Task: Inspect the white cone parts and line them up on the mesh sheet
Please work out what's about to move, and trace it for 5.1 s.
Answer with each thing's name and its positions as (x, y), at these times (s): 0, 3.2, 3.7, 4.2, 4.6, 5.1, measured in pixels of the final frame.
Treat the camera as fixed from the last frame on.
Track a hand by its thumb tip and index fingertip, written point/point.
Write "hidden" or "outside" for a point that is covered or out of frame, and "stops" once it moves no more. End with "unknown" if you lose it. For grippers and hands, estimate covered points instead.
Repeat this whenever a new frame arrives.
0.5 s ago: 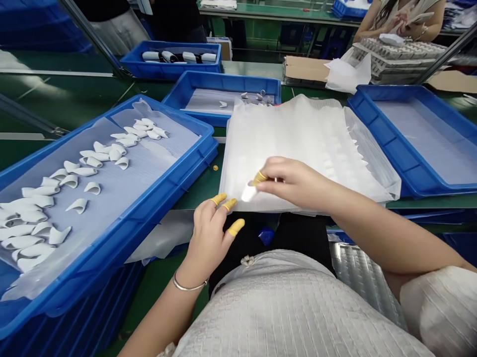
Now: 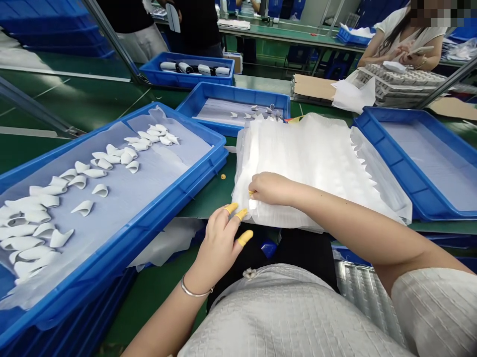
white cone part: hidden hidden (263, 234) (278, 233) (279, 234) (279, 242)
white cone part: hidden hidden hidden (255, 244) (259, 245) (266, 251)
right hand: (253, 196)/(257, 199) (286, 252)/(279, 256) (264, 247)/(275, 245) (284, 234)/(280, 234) (285, 234)/(284, 240) (270, 255)/(284, 247)

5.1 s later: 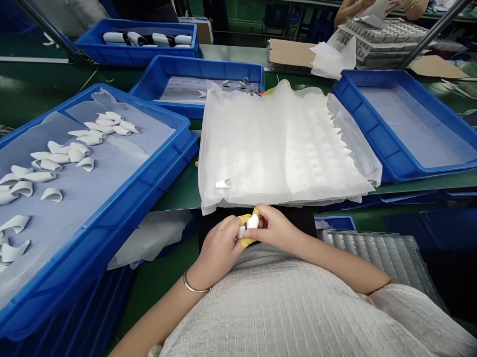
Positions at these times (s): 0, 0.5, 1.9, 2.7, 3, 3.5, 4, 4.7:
left hand: (252, 231)/(242, 238) (252, 234)/(253, 224) (253, 235)/(250, 239) (258, 230)/(256, 222) (258, 232)/(258, 227) (257, 234)/(257, 227) (258, 237)/(255, 233) (254, 236)/(247, 233)
right hand: (242, 236)/(258, 226) (254, 215)/(254, 219) (257, 206)/(262, 225) (252, 221)/(253, 217) (252, 215)/(258, 226) (260, 210)/(257, 218) (257, 210)/(260, 219) (254, 222)/(253, 226)

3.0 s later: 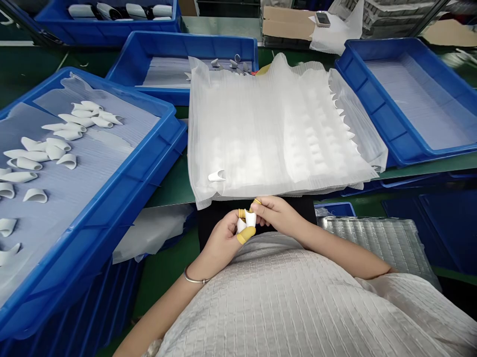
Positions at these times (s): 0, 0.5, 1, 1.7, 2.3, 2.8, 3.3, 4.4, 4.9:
white cone part: (250, 218) (251, 219) (252, 221) (248, 222) (223, 45) hidden hidden hidden hidden
white cone part: (241, 225) (241, 226) (241, 229) (236, 230) (205, 226) (209, 224) (215, 222) (250, 221) (252, 213)
left hand: (255, 225)/(255, 220) (255, 227)/(254, 220) (256, 230)/(253, 225) (251, 229)/(244, 226) (205, 224)/(209, 214) unknown
right hand: (248, 208)/(255, 219) (256, 203)/(254, 210) (253, 202)/(257, 212) (250, 215)/(250, 218) (225, 49)/(231, 54) (198, 42)/(197, 45) (212, 242)/(232, 226) (251, 201)/(261, 218) unknown

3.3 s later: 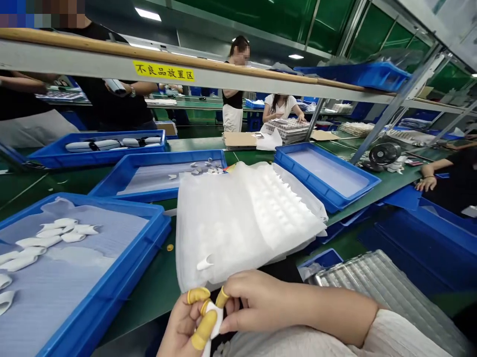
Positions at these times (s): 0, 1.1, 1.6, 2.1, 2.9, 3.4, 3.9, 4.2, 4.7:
white cone part: (215, 318) (247, 305) (247, 295) (247, 286) (240, 300) (238, 302) (237, 304) (236, 305) (238, 299)
right hand: (216, 347)/(232, 317) (244, 280)/(257, 298) unknown

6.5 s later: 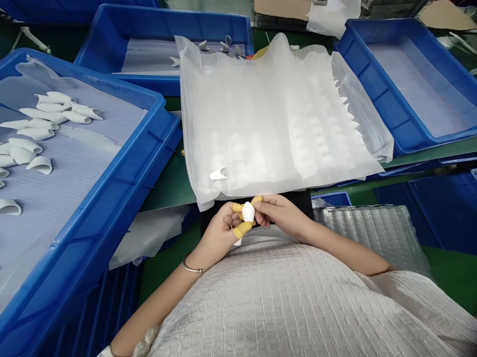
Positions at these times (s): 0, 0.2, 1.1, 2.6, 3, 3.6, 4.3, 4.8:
white cone part: (248, 211) (247, 211) (247, 213) (219, 25) hidden hidden hidden hidden
white cone part: (238, 242) (238, 241) hidden hidden hidden (239, 217) (248, 215) (250, 216)
right hand: (252, 203)/(257, 218) (251, 216)/(251, 213) (252, 224)/(254, 215) (220, 4)/(219, 18) (187, 77)/(188, 79) (240, 222)/(252, 220) (251, 217)/(255, 217) (256, 195)/(260, 212)

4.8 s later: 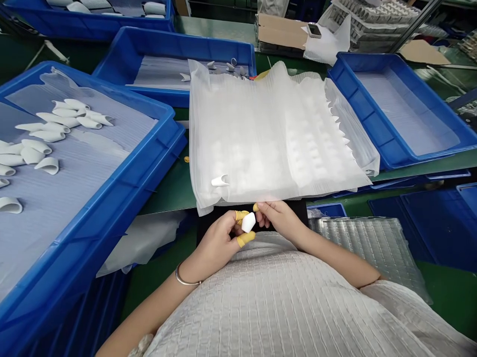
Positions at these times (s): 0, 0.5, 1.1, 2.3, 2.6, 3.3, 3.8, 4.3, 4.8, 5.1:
left hand: (251, 233)/(248, 223) (249, 231)/(241, 233) (247, 229)/(246, 223) (246, 225)/(244, 219) (246, 225)/(242, 222) (247, 226)/(243, 226) (246, 225)/(242, 222) stops
right hand: (255, 202)/(257, 218) (242, 216)/(254, 223) (248, 221)/(248, 220) (250, 219)/(248, 220) (250, 225)/(244, 214) (252, 205)/(253, 221) (250, 226)/(245, 214) (247, 225)/(244, 217) (248, 214)/(251, 224) (249, 228)/(246, 215)

